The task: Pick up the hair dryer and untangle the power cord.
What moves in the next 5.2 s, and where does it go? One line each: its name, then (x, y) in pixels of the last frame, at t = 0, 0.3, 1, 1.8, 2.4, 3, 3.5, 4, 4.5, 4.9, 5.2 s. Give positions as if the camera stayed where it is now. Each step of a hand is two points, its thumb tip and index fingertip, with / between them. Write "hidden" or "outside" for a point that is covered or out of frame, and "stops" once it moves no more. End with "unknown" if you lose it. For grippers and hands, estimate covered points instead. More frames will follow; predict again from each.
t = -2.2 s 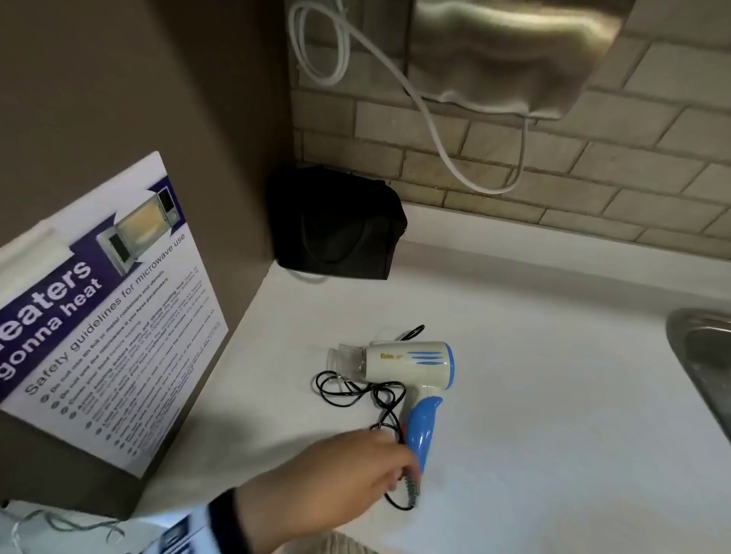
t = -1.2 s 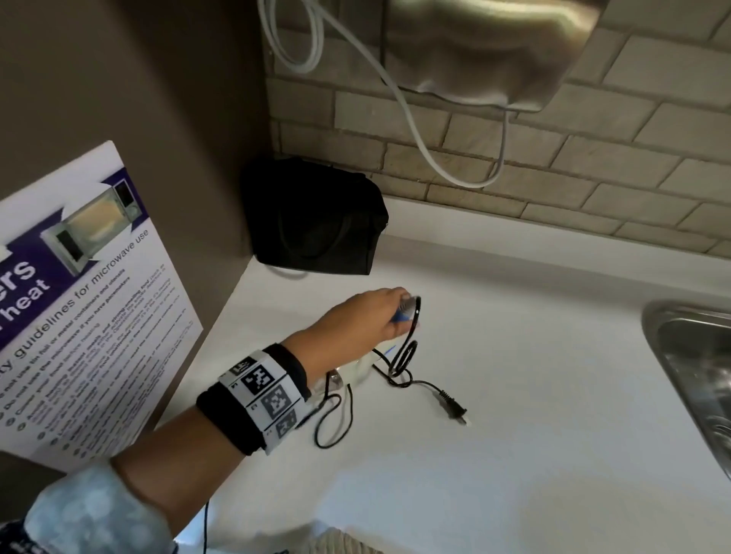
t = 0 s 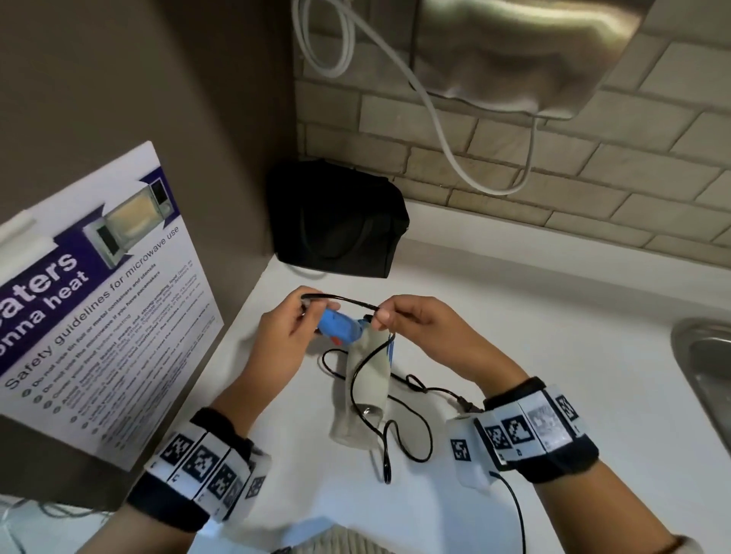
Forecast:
white and blue hair dryer: (365, 368) (385, 375) stops
black hair dryer power cord: (371, 360) (378, 354) (378, 329) (345, 334) (341, 339) (382, 330) (384, 289) (355, 302) (336, 322) (341, 337) (389, 333)
left hand: (321, 301)/(330, 305) (327, 328)/(329, 326) (320, 314)/(336, 332) (269, 343)/(284, 356) (241, 392)/(248, 372) (345, 342)/(349, 341) (339, 305)/(359, 310) (266, 336)/(283, 325) (226, 374)/(219, 353) (233, 379)/(249, 388) (360, 341)/(375, 310)
right hand: (379, 315)/(372, 329) (358, 299)/(353, 320) (359, 298)/(344, 318) (355, 328)/(369, 353) (399, 321)/(410, 338) (392, 311)/(406, 340) (412, 284)/(419, 317) (418, 297)/(425, 323) (431, 305)/(437, 328) (428, 302)/(436, 326) (402, 312)/(417, 336)

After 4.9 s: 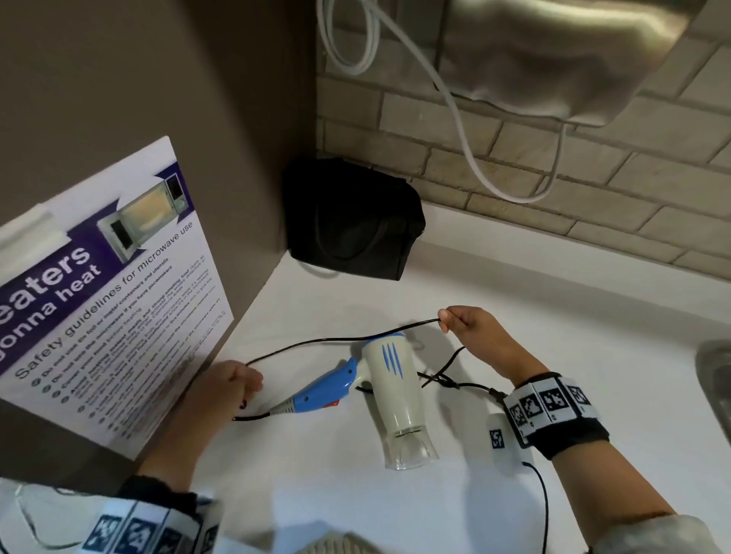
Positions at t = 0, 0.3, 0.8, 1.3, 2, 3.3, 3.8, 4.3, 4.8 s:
black hair dryer power cord: (348, 339) (398, 339) (400, 308) (356, 313) (367, 320) (363, 315) (370, 302) (277, 386) (400, 340)
left hand: (239, 375)/(255, 385) (367, 346)/(385, 315) (358, 312)/(370, 329) (269, 320)/(267, 321) (255, 350)/(261, 347) (288, 317)/(297, 323) (293, 341)/(321, 311) (398, 344)/(397, 346) (388, 329)/(392, 335)
right hand: (440, 310)/(446, 334) (412, 319)/(426, 345) (430, 312)/(442, 342) (444, 317)/(446, 342) (478, 319)/(474, 340) (453, 343)/(441, 353) (434, 334)/(430, 342) (422, 354)/(404, 316) (425, 351)/(421, 366)

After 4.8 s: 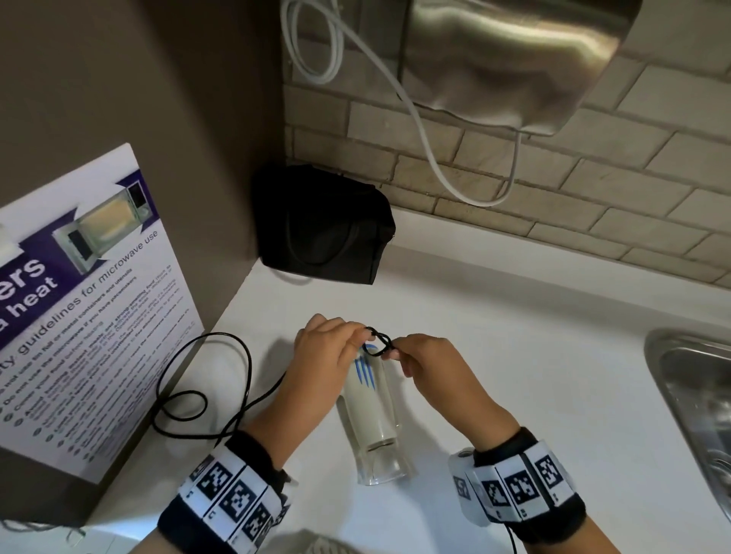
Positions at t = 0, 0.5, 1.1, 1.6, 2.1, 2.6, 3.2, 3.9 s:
black hair dryer power cord: (375, 342) (357, 332) (356, 327) (356, 324) (352, 326) (362, 330) (360, 341) (364, 349)
left hand: (362, 331)/(366, 338) (328, 316)/(349, 319) (323, 314)/(342, 316) (330, 316)/(343, 318) (344, 324)/(348, 328) (356, 327)/(356, 316) (346, 323)/(355, 328) (348, 343)/(366, 355)
right hand: (399, 352)/(395, 367) (408, 349)/(405, 347) (423, 347)/(435, 346) (422, 339)/(430, 333) (408, 319)/(418, 334) (390, 328)/(409, 343) (382, 347)/(379, 343) (392, 344)/(384, 347)

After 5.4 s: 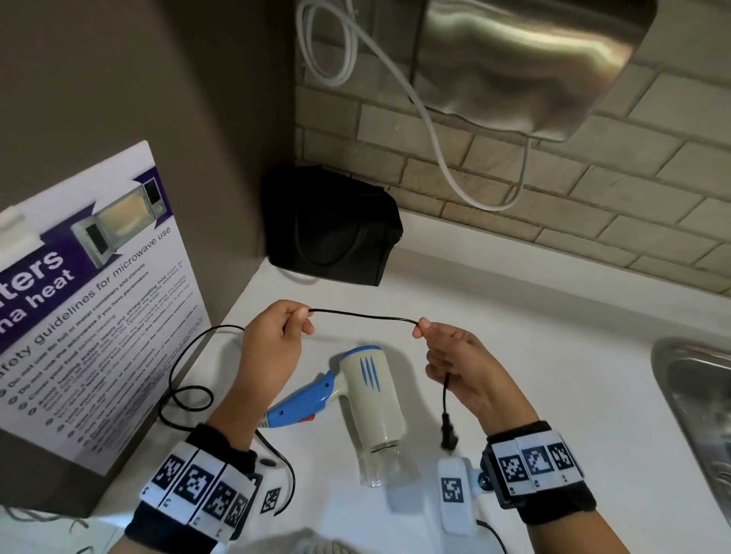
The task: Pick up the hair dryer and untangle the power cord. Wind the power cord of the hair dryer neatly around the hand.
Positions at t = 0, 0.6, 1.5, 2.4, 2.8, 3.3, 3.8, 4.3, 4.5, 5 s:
white and blue hair dryer: (367, 395) (367, 395) (367, 395) (367, 395) (367, 395) (367, 395) (373, 392) (393, 388) (396, 396) (368, 444)
black hair dryer power cord: (356, 315) (349, 319) (367, 320) (360, 308) (356, 309) (289, 360) (284, 364) (280, 351) (287, 332) (312, 293)
left hand: (299, 305)/(309, 315) (263, 302)/(278, 310) (276, 313)/(292, 336) (317, 333)/(332, 327) (316, 333)/(325, 328) (236, 380)/(254, 387) (273, 422)/(269, 445) (276, 318)/(289, 322) (286, 277)/(303, 282) (317, 288)/(336, 292)
right hand: (421, 322)/(417, 336) (434, 328)/(431, 347) (494, 324)/(487, 341) (477, 361)/(475, 369) (469, 363)/(463, 356) (353, 371)/(337, 356) (286, 422)/(277, 411) (330, 395)/(313, 364) (324, 404)/(314, 377) (318, 375)/(332, 375)

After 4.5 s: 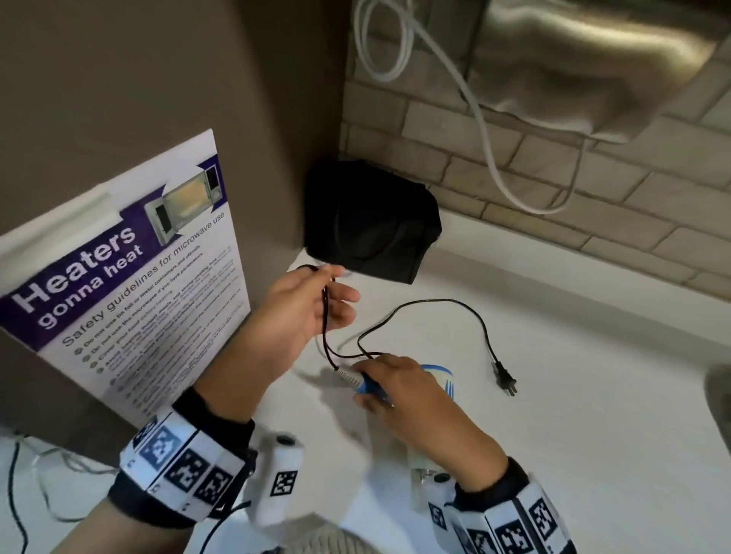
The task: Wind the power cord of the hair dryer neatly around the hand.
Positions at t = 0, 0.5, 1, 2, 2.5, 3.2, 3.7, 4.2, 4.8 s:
white and blue hair dryer: (425, 394) (393, 438) (405, 432) (389, 411) (398, 417) (381, 404) (371, 394) (378, 407) (379, 409)
black hair dryer power cord: (326, 320) (352, 284) (410, 330) (360, 296) (373, 273) (361, 284) (340, 261) (371, 280) (371, 282)
left hand: (328, 267)/(345, 273) (357, 279)/(376, 285) (430, 283)/(420, 309) (341, 232)/(334, 205) (358, 225)/(409, 252) (398, 275)/(406, 195) (350, 235)/(312, 178) (388, 235)/(412, 234) (406, 282)/(442, 258)
right hand: (355, 394)/(346, 367) (352, 365)/(365, 366) (412, 299)/(381, 255) (412, 306)/(401, 319) (395, 236)/(394, 240) (399, 281)/(381, 282) (406, 319)/(397, 329) (410, 240)/(383, 244) (419, 229)/(421, 216)

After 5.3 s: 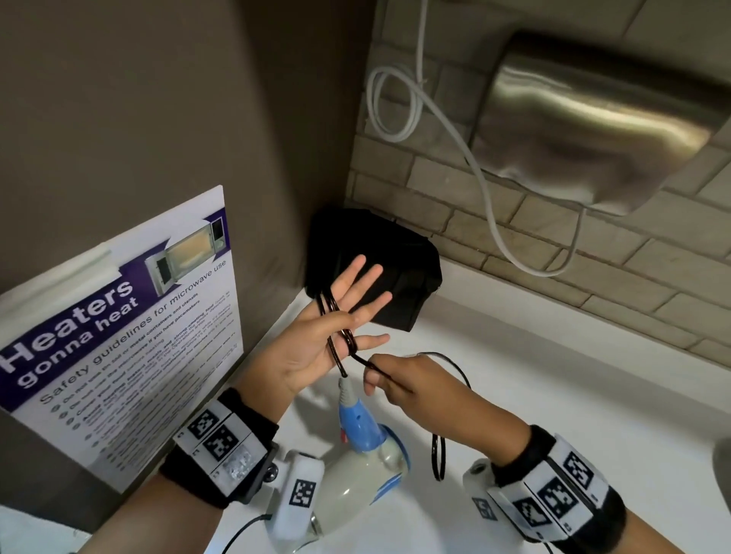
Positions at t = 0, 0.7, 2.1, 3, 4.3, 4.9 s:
white and blue hair dryer: (363, 466) (384, 486) (386, 486) (400, 490) (406, 494) (408, 504)
black hair dryer power cord: (340, 331) (352, 350) (319, 332) (347, 351) (334, 352) (369, 383)
left hand: (361, 319)/(369, 262) (383, 339)/(409, 318) (341, 325)/(332, 277) (362, 327)/(391, 312) (353, 329)/(365, 306) (403, 380)/(431, 358)
right hand: (379, 374)/(369, 388) (381, 304)/(371, 314) (381, 380)/(376, 381) (362, 274)/(359, 277) (372, 372)/(369, 381) (364, 293)/(370, 308)

